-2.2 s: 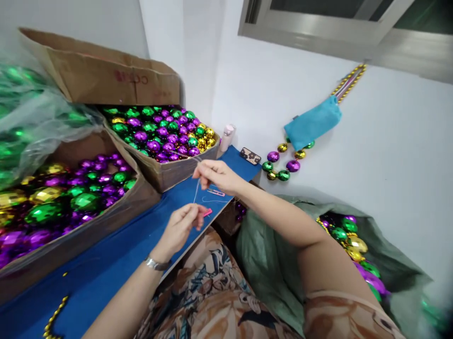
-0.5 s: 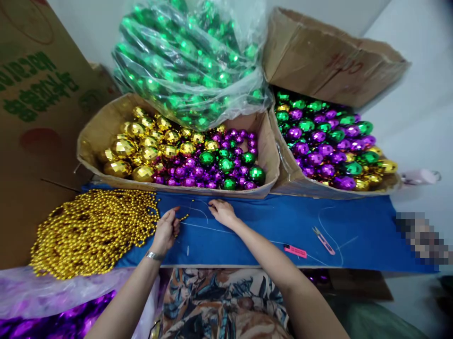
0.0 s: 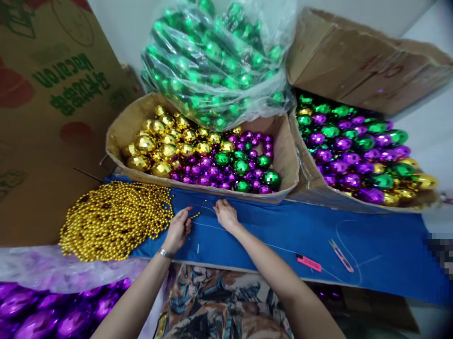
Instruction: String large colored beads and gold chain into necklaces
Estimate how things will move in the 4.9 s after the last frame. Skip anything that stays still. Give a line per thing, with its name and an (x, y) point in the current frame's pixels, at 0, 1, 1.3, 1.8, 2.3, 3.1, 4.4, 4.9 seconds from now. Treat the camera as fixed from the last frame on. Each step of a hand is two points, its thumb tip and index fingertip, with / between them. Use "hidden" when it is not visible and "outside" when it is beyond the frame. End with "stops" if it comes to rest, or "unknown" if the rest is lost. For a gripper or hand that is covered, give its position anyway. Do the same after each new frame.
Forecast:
gold bead chain: (188, 218) (170, 216) (169, 205) (166, 207) (140, 219) (149, 226) (159, 222) (157, 223)
left hand: (189, 210)/(192, 208) (171, 220)/(173, 212) (172, 208)/(173, 204) (154, 191)/(160, 195) (152, 175)/(158, 181) (202, 218)/(203, 226) (152, 213)/(146, 212) (159, 222)/(156, 216)
right hand: (215, 207)/(216, 207) (177, 214)/(176, 212) (173, 198)/(172, 196) (175, 195)/(174, 190) (188, 222)/(183, 221) (206, 230)/(202, 216) (206, 234)/(207, 234) (185, 207)/(187, 208)

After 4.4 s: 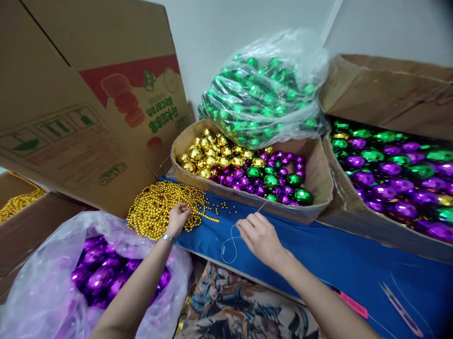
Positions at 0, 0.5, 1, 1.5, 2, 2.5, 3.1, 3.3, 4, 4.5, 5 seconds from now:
gold bead chain: (198, 214) (201, 212) (201, 213) (195, 215) (195, 216) (192, 229) (195, 232) (194, 232) (188, 217) stops
left hand: (193, 207)/(188, 205) (199, 213)/(196, 208) (198, 218)/(195, 207) (174, 218)/(169, 213) (184, 222)/(178, 217) (189, 216)/(188, 218) (192, 218)/(187, 218) (192, 217)/(187, 217) (191, 216)/(189, 216) (189, 217)/(187, 219) (186, 216)/(187, 221)
right hand: (239, 226)/(239, 229) (219, 207)/(220, 208) (219, 204)/(219, 207) (243, 206)/(241, 209) (240, 207)/(238, 210) (207, 262)/(209, 270) (217, 264)/(219, 271) (216, 252)/(216, 261) (183, 205)/(183, 210) (187, 204)/(186, 209) (188, 206)/(186, 212)

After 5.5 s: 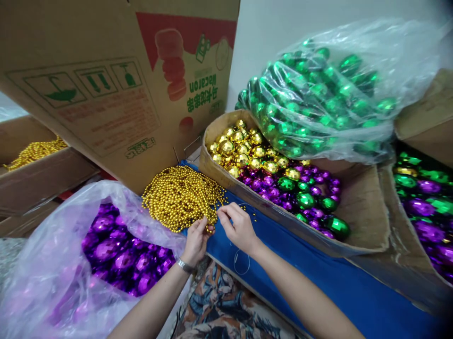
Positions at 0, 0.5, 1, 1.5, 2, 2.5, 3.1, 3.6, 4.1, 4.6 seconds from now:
gold bead chain: (210, 224) (209, 225) (207, 221) (209, 222) (215, 218) (219, 217) (222, 212) (217, 216) stops
left hand: (208, 218)/(207, 223) (208, 217)/(207, 221) (208, 216)/(208, 220) (211, 215)/(209, 220) (210, 213)/(208, 214) (213, 211)/(211, 211) (215, 203)/(218, 204) (215, 217)/(214, 212) (218, 220)/(216, 212) (218, 204)/(214, 208)
right hand: (221, 213)/(217, 217) (227, 220)/(224, 219) (211, 210)/(209, 209) (213, 207)/(214, 212) (237, 198)/(237, 205) (261, 194)/(257, 200) (252, 200)/(247, 205) (259, 206)/(255, 212) (249, 212)/(246, 217) (252, 216)/(248, 223)

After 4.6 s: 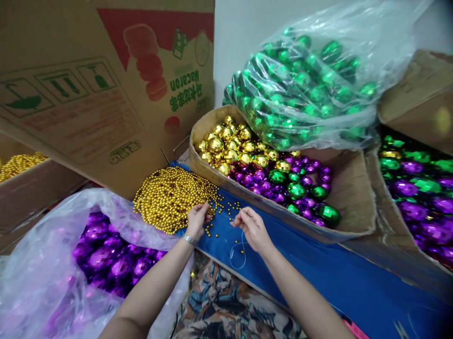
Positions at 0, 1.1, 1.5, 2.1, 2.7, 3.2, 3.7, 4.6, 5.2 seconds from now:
gold bead chain: (209, 215) (203, 212) (202, 210) (203, 201) (203, 199) (205, 202) (211, 203) (221, 210) (191, 206)
left hand: (210, 202)/(207, 207) (205, 214)/(202, 210) (203, 214)/(201, 210) (207, 203)/(202, 198) (205, 203)/(200, 196) (205, 200)/(199, 194) (203, 203)/(200, 199) (218, 202)/(220, 205) (174, 195)/(174, 197)
right hand: (241, 212)/(239, 219) (202, 203)/(199, 202) (198, 200)/(199, 199) (205, 193)/(204, 191) (206, 194)/(203, 192) (208, 196)/(210, 200) unknown

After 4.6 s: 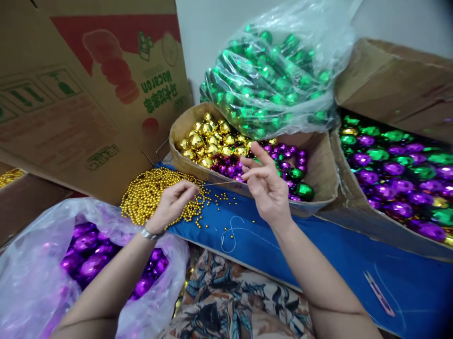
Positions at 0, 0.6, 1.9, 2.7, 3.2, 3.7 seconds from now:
gold bead chain: (195, 193) (170, 195) (187, 199) (175, 186) (149, 70) (217, 77)
left hand: (195, 189)/(198, 192) (151, 186)/(152, 189) (181, 198)/(183, 199) (178, 189)/(180, 186) (92, 112)/(92, 120) (78, 61)/(71, 45)
right hand: (246, 182)/(240, 181) (203, 207)/(198, 204) (219, 206)/(217, 209) (190, 182)/(192, 192) outside/(351, 29) unknown

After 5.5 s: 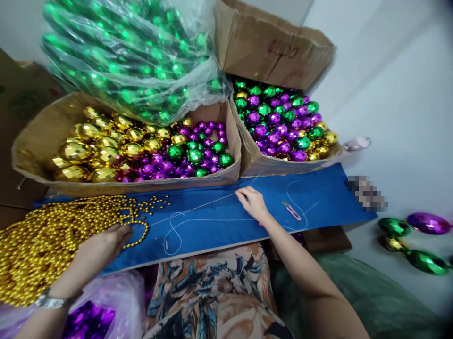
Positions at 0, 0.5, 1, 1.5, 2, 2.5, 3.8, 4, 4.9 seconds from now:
long white thread: (212, 220) (212, 220) (212, 220) (212, 220) (212, 220) (212, 220) (212, 220) (212, 220) (189, 224)
pink thread snips: (292, 211) (287, 207) (291, 208) (225, 211) (218, 207) (210, 211) (194, 202) (198, 205) (225, 227)
left hand: (125, 233)/(126, 236) (178, 225)/(180, 226) unknown
right hand: (239, 192)/(237, 194) (279, 204)/(278, 203) (293, 210)/(295, 207) (225, 213)/(224, 205) (219, 209)/(219, 204) (210, 213)/(210, 211) (195, 202)/(195, 202) (200, 206)/(201, 205) (191, 221)/(192, 227)

